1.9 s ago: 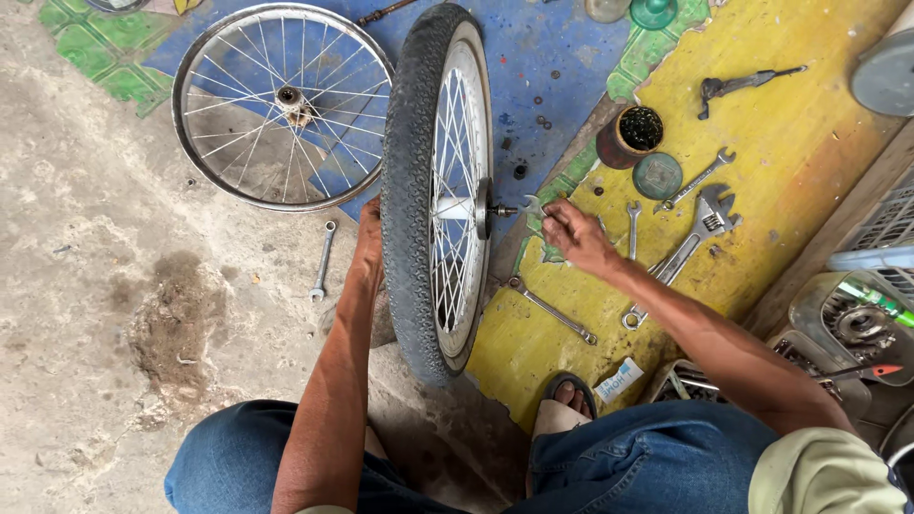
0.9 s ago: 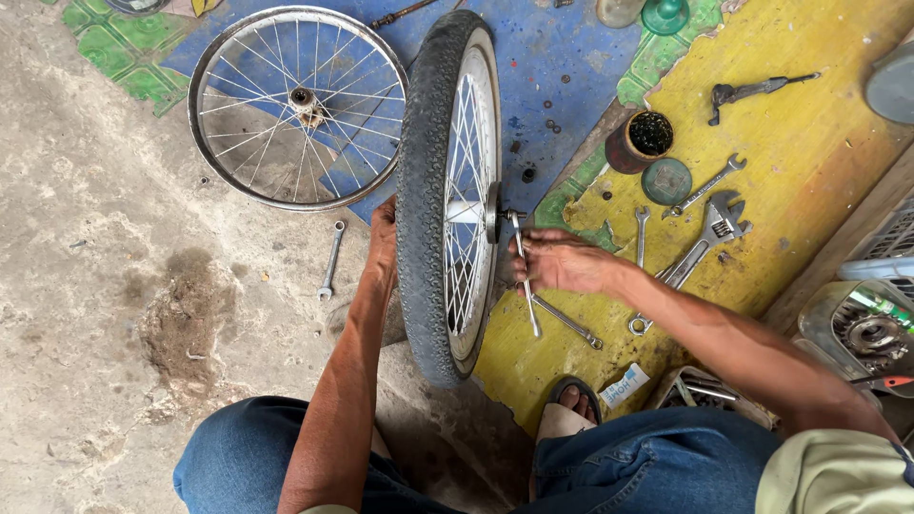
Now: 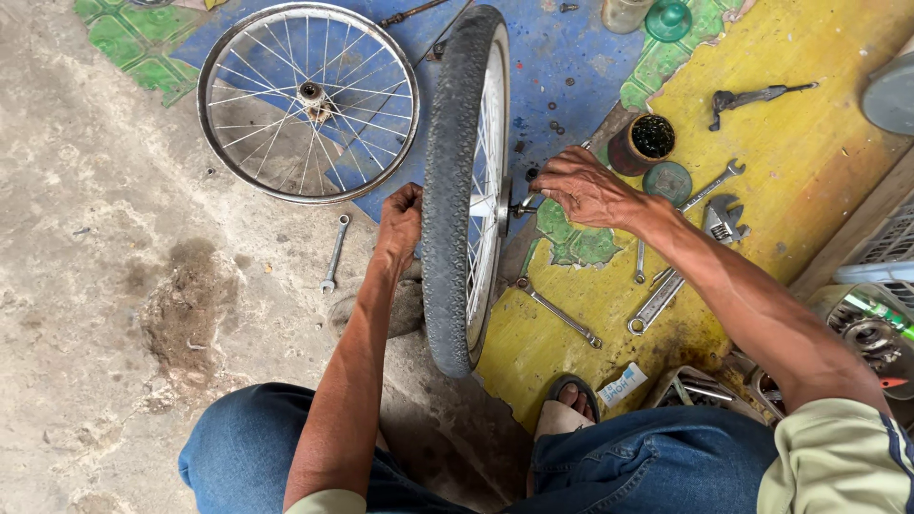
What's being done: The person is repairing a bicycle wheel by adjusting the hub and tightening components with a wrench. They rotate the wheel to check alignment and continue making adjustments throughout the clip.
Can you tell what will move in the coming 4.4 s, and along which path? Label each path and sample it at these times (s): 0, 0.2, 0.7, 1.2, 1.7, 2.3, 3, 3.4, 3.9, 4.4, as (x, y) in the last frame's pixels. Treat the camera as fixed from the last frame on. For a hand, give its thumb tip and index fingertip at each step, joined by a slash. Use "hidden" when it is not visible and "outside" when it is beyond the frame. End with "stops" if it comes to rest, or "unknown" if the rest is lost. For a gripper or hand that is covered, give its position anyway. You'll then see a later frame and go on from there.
bicycle wheel with grey tire: (466, 197) (473, 197) (479, 195) (472, 196) (480, 194) (471, 185) (482, 158) stops
silver combination wrench: (556, 176) (552, 175) (549, 175) (544, 243) (547, 265) (592, 278) stops
left hand: (427, 193)/(434, 202) (432, 195)/(438, 202) (438, 189)/(440, 204) (428, 193)/(436, 203) (438, 188)/(442, 202) (432, 180)/(439, 192) (441, 149)/(446, 162) (433, 161)/(441, 167) stops
right hand: (542, 195)/(530, 189) (544, 197)/(527, 191) (557, 199)/(531, 195) (529, 226)/(518, 230) (544, 237)/(537, 245) (532, 216)/(538, 185) (512, 161)/(523, 166) (516, 156)/(520, 178) (512, 184)/(519, 160) (517, 186)/(524, 168)

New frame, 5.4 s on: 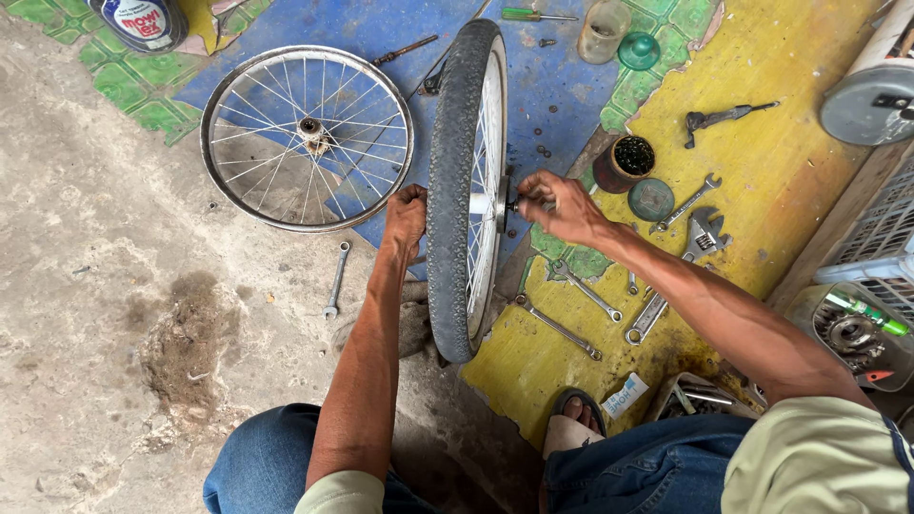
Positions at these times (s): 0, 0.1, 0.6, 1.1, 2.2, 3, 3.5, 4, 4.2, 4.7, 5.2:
right hand: (517, 199)/(515, 195) (518, 212)/(517, 198) (517, 200)/(514, 212) (510, 215)/(513, 190) (510, 191)/(510, 218) (509, 200)/(512, 212) (509, 194)/(512, 221) (510, 190)/(507, 214) (517, 186)/(514, 218) stops

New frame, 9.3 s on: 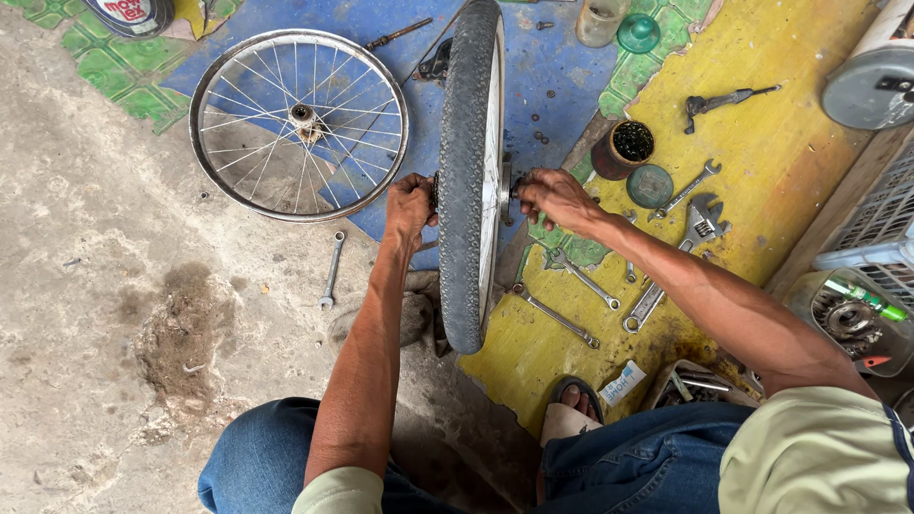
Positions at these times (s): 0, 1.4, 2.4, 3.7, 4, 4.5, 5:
bicycle wheel with grey tire: (471, 180) (473, 180) (471, 180) (475, 182) (473, 177) (489, 178) (500, 176)
dirty grey-brown rag: (411, 314) (411, 314) (411, 314) (411, 314) (411, 314) (411, 314) (437, 308)
left hand: (432, 174)/(436, 189) (432, 174)/(436, 190) (431, 175)/(435, 191) (433, 173)/(439, 188) (433, 171)/(439, 185) (439, 166)/(448, 180) (441, 166)/(453, 178)
right hand: (517, 184)/(514, 196) (519, 186)/(514, 201) (516, 184)/(512, 201) (522, 184)/(511, 195) (513, 192)/(511, 202) (461, 388)/(439, 351) (417, 334)/(417, 323)

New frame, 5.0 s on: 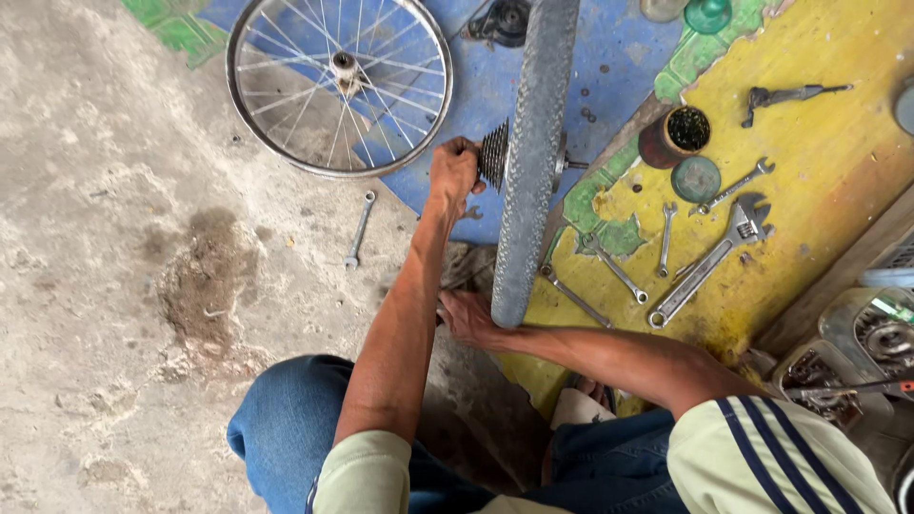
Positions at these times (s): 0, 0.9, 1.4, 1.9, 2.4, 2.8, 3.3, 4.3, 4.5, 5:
bicycle wheel with grey tire: (536, 154) (542, 156) (532, 156) (530, 157) (504, 158) (488, 157) stops
dirty grey-brown rag: (460, 283) (470, 305) (467, 321) (467, 331) (479, 319) (494, 310) (498, 305) stops
left hand: (476, 137)/(487, 151) (481, 136)/(489, 151) (477, 138)/(484, 151) (477, 137)/(483, 152) (465, 138)/(473, 153) (462, 141)/(464, 146) (450, 154)/(464, 151) (452, 148)/(464, 154) (463, 149)/(463, 152) (461, 148)/(464, 154)
right hand: (431, 306)/(432, 295) (436, 337)/(450, 320) (431, 343)/(434, 326) (450, 335)/(446, 336) (497, 338)/(497, 328) (524, 300)/(529, 297) (543, 172)/(543, 153) (538, 177)/(540, 162) (534, 170)/(535, 178) (536, 166)/(534, 168)

